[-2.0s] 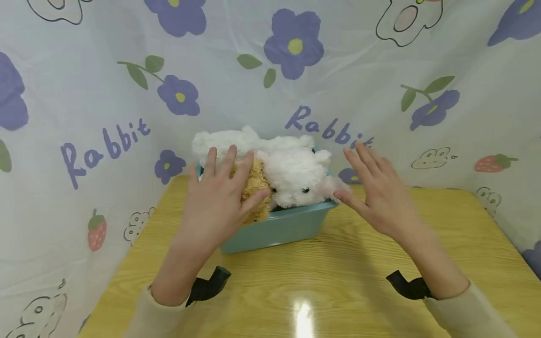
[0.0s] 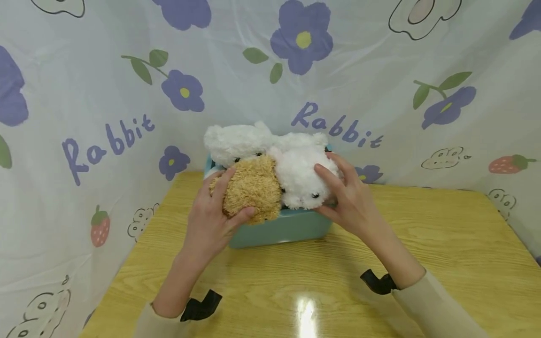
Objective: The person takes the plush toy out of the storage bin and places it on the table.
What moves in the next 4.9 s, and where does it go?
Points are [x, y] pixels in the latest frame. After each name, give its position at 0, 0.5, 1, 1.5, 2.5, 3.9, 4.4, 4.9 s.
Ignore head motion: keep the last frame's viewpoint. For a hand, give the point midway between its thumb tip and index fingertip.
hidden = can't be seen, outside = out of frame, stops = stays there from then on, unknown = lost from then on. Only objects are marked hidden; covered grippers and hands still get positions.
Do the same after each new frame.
light blue plastic storage bin: [279, 220] [292, 217] [308, 218] [316, 213] stops
pale pink plush bear: [303, 177] [318, 179] [333, 180] [333, 179] [339, 171] hidden hidden [464, 153]
tan teddy bear: [253, 190] [266, 187] [280, 186] [281, 184] [284, 181] stops
left hand: [238, 188] [251, 185] [264, 182] [268, 182] [277, 187] stops
right hand: [304, 187] [319, 189] [333, 189] [334, 188] [336, 175] unknown

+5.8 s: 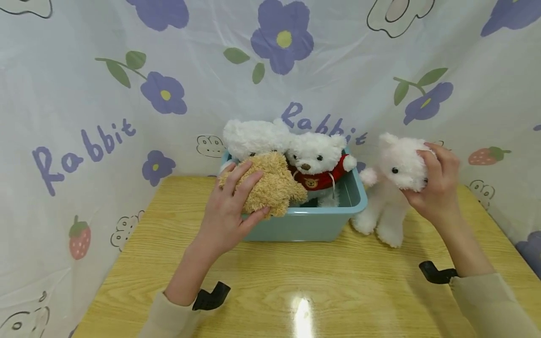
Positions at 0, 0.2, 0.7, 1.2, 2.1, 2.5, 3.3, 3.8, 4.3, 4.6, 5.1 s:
pale pink plush bear: [393, 186] [386, 191] [382, 198] [379, 201] [378, 203] [377, 203] [375, 201] stops
white teddy bear in red hoodie: [318, 169] [318, 169] [318, 169] [318, 169] [318, 169] [318, 169] [318, 169] [318, 169] [318, 169] [318, 169] [307, 169]
right hand: [399, 165] [392, 169] [377, 179] [366, 179] [373, 179] [372, 178] [370, 179] [372, 177] [364, 164] [351, 161] [299, 159]

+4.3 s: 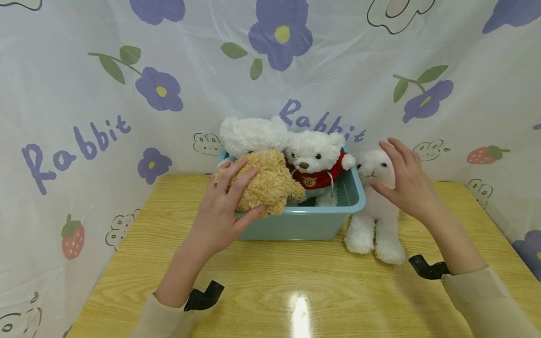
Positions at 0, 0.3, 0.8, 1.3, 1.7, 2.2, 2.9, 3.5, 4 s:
white teddy bear in red hoodie: [316, 167] [316, 167] [308, 168] [308, 168] [310, 165] [319, 161] [328, 157] [341, 147] [355, 139]
left hand: [254, 188] [242, 188] stops
right hand: [363, 163] [350, 159] [297, 158] [295, 158] [300, 155] [312, 149] [325, 143] [341, 133] [357, 122]

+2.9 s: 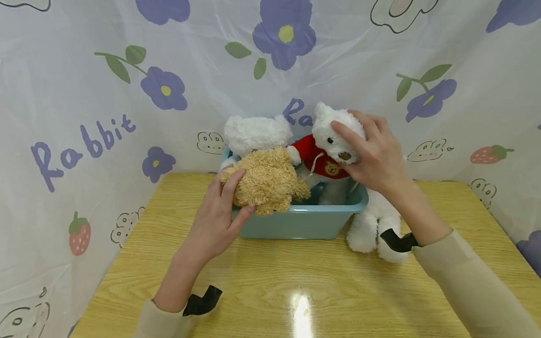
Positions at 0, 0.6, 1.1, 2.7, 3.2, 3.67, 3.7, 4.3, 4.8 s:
white teddy bear in red hoodie: [331, 156] [344, 147] [358, 138] [433, 129] [447, 164] [452, 179] [452, 180] [423, 218] [408, 241]
right hand: [328, 142] [344, 132] [360, 122] [472, 97] [480, 137] [481, 154] [480, 154] [433, 190] [406, 208]

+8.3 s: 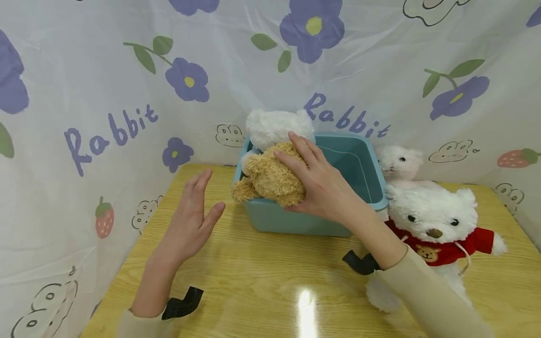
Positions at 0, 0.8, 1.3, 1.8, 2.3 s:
tan teddy bear: [278, 176] [284, 171] [301, 166] [331, 158] [374, 141]
left hand: [212, 186] [232, 186] [243, 191] [247, 192] [255, 187]
right hand: [273, 184] [281, 179] [299, 171] [331, 161] [385, 133]

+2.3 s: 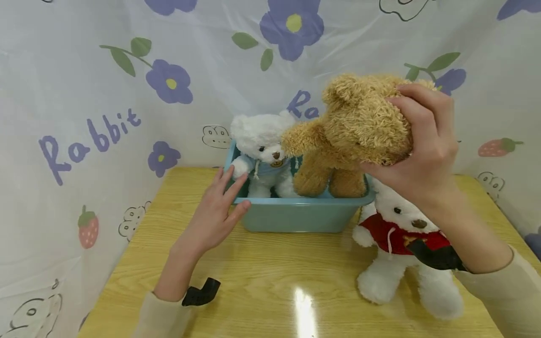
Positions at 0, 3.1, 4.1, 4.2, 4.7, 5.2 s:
tan teddy bear: [355, 136] [476, 181] [457, 189] [456, 189] [453, 186] [453, 185]
right hand: [365, 127] [478, 144] [446, 163] [444, 163] [436, 162] [438, 160]

